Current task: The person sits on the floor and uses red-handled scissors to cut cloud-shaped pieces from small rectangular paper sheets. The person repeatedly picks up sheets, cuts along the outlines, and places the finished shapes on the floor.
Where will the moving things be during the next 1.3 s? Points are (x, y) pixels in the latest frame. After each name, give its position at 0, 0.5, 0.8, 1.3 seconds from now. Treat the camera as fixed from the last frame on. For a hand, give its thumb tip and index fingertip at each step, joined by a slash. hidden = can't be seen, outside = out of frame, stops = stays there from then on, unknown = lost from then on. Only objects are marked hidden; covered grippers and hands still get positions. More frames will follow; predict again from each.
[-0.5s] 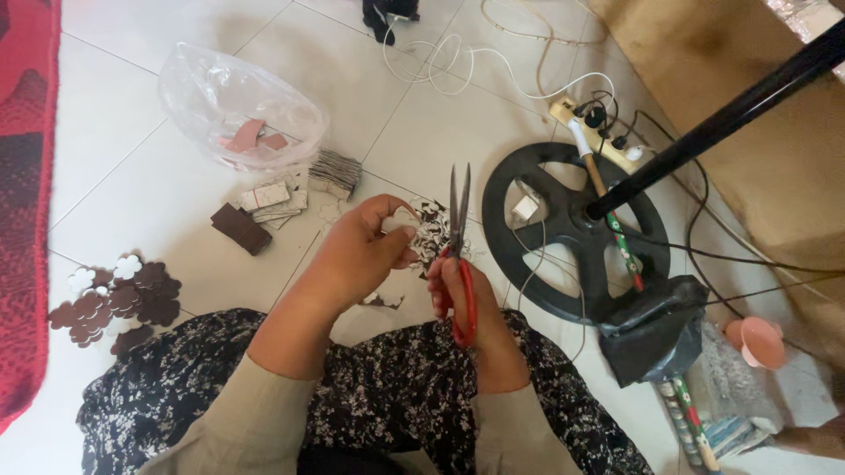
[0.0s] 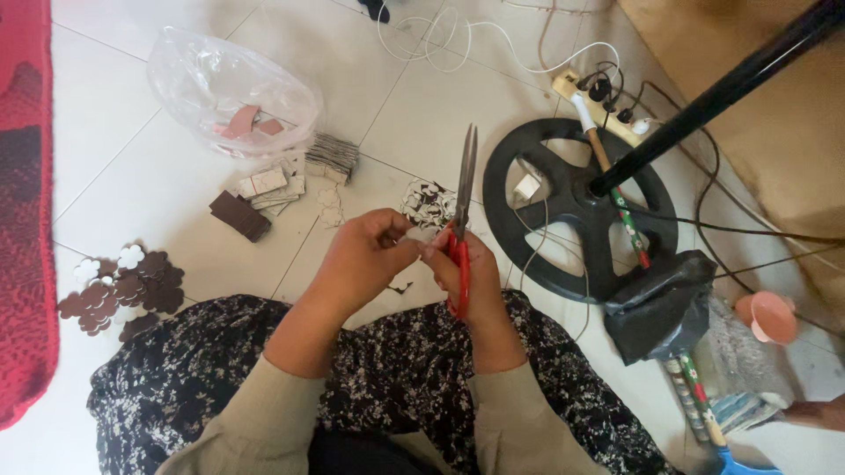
red-handled scissors: (461, 234) (480, 229) (434, 241) (419, 240)
white cloud-shaped paper piece: (420, 236) (428, 234) (406, 202) (393, 190)
left hand: (417, 246)/(411, 240) (423, 250)/(426, 253) (404, 222)/(404, 232) (394, 205)/(396, 224)
right hand: (423, 249)/(436, 252) (440, 243)/(437, 252) (420, 264)/(406, 247) (403, 261)/(391, 261)

